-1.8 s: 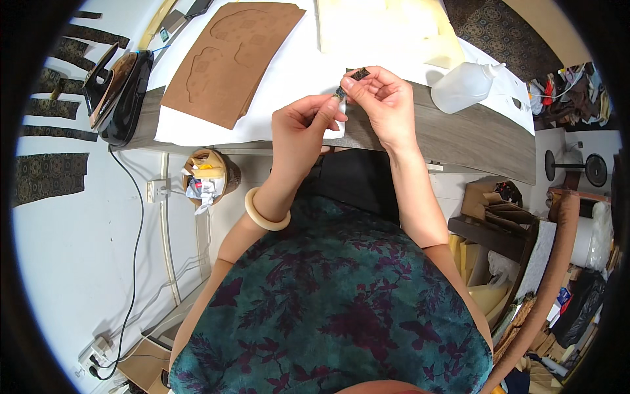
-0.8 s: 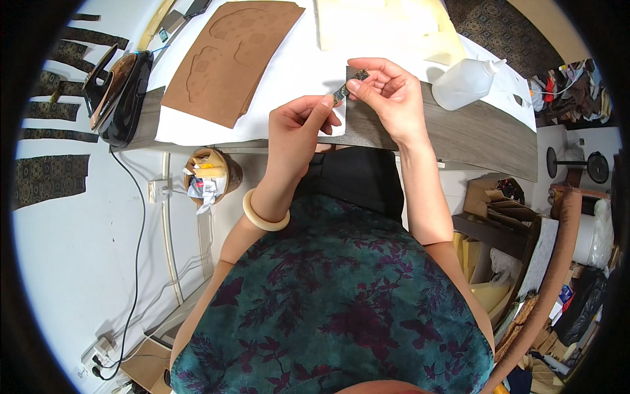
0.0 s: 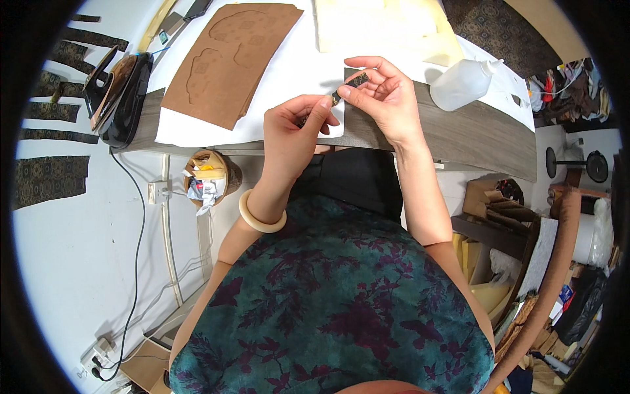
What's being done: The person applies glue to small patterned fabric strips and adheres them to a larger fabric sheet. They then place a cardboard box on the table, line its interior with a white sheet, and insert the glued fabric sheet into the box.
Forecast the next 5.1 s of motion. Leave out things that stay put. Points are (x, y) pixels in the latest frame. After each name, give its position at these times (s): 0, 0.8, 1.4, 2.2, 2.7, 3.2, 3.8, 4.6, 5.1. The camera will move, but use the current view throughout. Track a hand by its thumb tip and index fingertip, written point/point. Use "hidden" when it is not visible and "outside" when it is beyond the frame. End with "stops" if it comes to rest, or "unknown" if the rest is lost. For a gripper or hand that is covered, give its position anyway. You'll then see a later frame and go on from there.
dark patterned fabric strip: (338, 96) (335, 95) (335, 93) (338, 89) (318, 73) (321, 87) (310, 101) (316, 92) (316, 91)
translucent plastic glue bottle: (462, 85) (462, 85) (462, 85) (462, 85) (462, 85) (466, 76) (403, 70) (364, 83) (358, 82)
left hand: (329, 101)/(334, 105) (323, 100)/(329, 103) (326, 106)/(326, 104) (325, 104)/(325, 99) (306, 94)/(317, 98) (308, 103)/(311, 107) (301, 114)/(296, 103) (305, 105)/(304, 105) (302, 107)/(306, 104)
right hand: (344, 91)/(346, 63) (343, 84)/(346, 64) (339, 87)/(343, 68) (343, 81)/(349, 64) (454, 84)/(411, 52) (487, 91)/(458, 62) (403, 80)/(406, 60) (350, 94)/(366, 73) (346, 88)/(364, 69)

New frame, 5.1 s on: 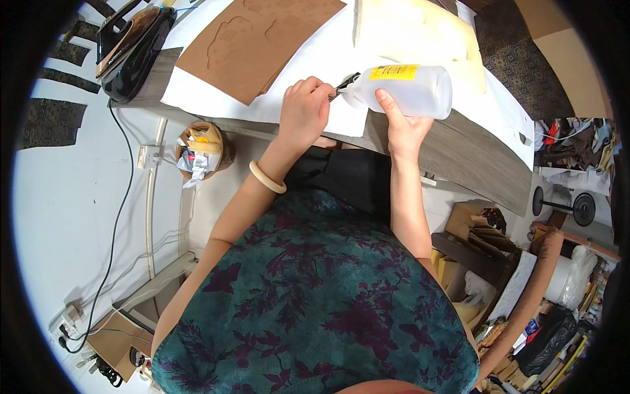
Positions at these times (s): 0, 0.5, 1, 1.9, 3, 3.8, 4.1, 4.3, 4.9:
dark patterned fabric strip: (343, 86) (339, 91) (340, 88) (340, 90) (339, 89) (339, 93) (337, 88) (343, 90) (373, 100)
translucent plastic glue bottle: (406, 91) (403, 82) (403, 84) (402, 85) (403, 84) (445, 72) stops
left hand: (325, 98)/(330, 96) (329, 103)/(331, 99) (329, 102)/(331, 99) (328, 102)/(331, 100) (329, 102)/(332, 99) (332, 108)/(328, 98) (325, 104)/(324, 96) (327, 102)/(321, 94) (364, 115)/(364, 109)
right hand: (379, 90)/(399, 77) (379, 87)/(398, 73) (386, 83)/(405, 71) (380, 82)/(400, 72) (377, 82)/(398, 71) (458, 83)/(432, 54) (441, 85)/(411, 69) (390, 91)/(382, 86) (385, 92)/(384, 97)

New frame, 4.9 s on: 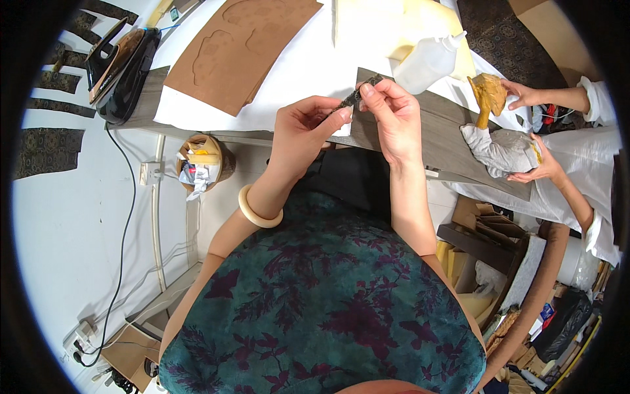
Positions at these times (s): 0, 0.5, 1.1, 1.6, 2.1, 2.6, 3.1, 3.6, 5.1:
dark patterned fabric strip: (352, 98) (348, 92) (334, 89) (371, 113) (365, 111) (369, 109) (364, 114) (362, 114) (347, 77)
left hand: (345, 114)/(345, 107) (336, 111)/(340, 108) (320, 107)/(325, 102) (354, 126)/(357, 123) (349, 126)/(352, 120) (351, 124)/(352, 118) (351, 124)/(353, 121) (350, 122)/(348, 127) (339, 83)/(341, 86)
right hand: (363, 88)/(363, 93) (373, 81)/(362, 86) (369, 127)/(373, 112) (373, 106)/(374, 119) (365, 106)/(370, 117) (364, 108)/(369, 119) (369, 104)/(370, 111) (375, 99)/(372, 104) (507, 141)/(538, 167)

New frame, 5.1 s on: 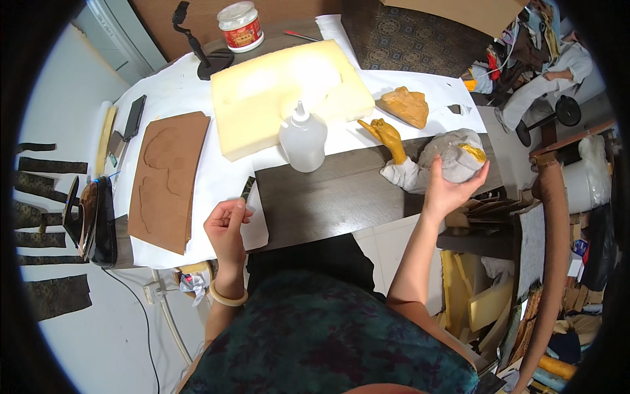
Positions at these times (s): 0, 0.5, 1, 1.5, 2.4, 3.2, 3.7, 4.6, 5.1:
dark patterned fabric strip: (246, 191) (302, 179) (311, 167) (267, 165) (218, 248) (255, 240) (258, 238) (260, 237) (265, 231)
translucent plastic glue bottle: (303, 141) (303, 141) (306, 135) (239, 138) (190, 191) stops
gray and gold figurine: (440, 161) (441, 160) (433, 158) (301, 82) stops
left hand: (240, 201)/(245, 202) (302, 183)/(303, 176) (316, 171)/(317, 168) (261, 170)/(261, 164) (214, 248)/(210, 244) (251, 248)/(251, 248) (251, 249)/(251, 251) (256, 247)/(256, 248) (259, 238)/(263, 238)
right hand: (439, 155)/(488, 161) (451, 161)/(493, 163) (443, 160)/(489, 161) (453, 169)/(492, 175) (242, 251)/(236, 218) (252, 243)/(251, 239) (250, 240)/(252, 238) (257, 235)/(255, 237) (262, 227)/(262, 224)

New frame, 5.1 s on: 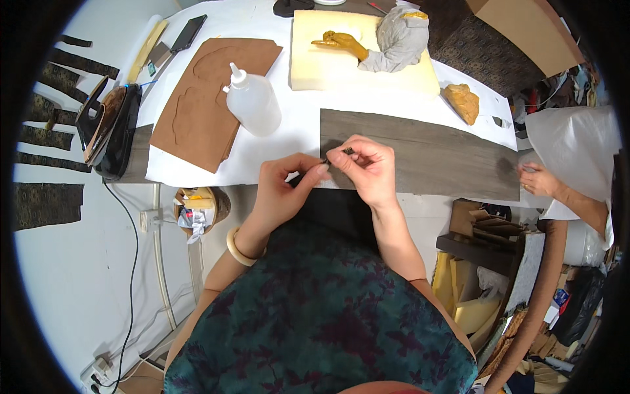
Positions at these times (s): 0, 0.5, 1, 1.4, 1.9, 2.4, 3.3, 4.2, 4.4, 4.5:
dark patterned fabric strip: (326, 163) (329, 156) (329, 154) (321, 156) (187, 123) stops
left hand: (321, 167)/(322, 170) (316, 158)/(324, 169) (321, 160)/(324, 166) (307, 168)/(308, 174) (181, 133)/(164, 127) (327, 133)/(322, 110) (351, 74)/(340, 51) (360, 88)/(349, 76) (372, 90)/(360, 79) (381, 81)/(371, 71)
right hand: (331, 155)/(329, 154) (340, 141)/(334, 148) (328, 143)/(338, 159) (323, 151)/(330, 153) (417, 50)/(443, 45) (390, 35)/(431, 30) (390, 32)/(427, 24) (397, 28)/(430, 28) (394, 30)/(423, 21) (393, 37)/(421, 26)

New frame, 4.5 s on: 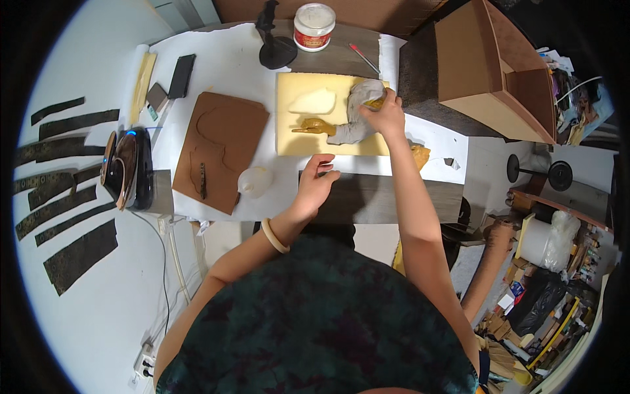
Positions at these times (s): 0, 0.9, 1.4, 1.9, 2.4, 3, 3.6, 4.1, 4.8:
gray and gold figurine: (360, 112) (358, 112) (362, 114) (368, 113) (363, 116) (205, 83) (216, 53) stops
left hand: (337, 175)/(333, 160) (338, 143)/(326, 131) (344, 147)/(328, 132) (349, 155)/(334, 130) (350, 162)/(323, 136) (188, 118)/(175, 104) (203, 80)/(197, 69) (214, 92)/(213, 88) (154, 169)/(150, 166)
right hand: (359, 110)/(389, 90) (356, 117)/(379, 78) (365, 116)/(384, 82) (376, 118)/(395, 85) (372, 114)/(381, 83) (219, 79)/(237, 43) (220, 49)/(237, 20) (215, 46)/(236, 15) (452, 100)/(468, 83)

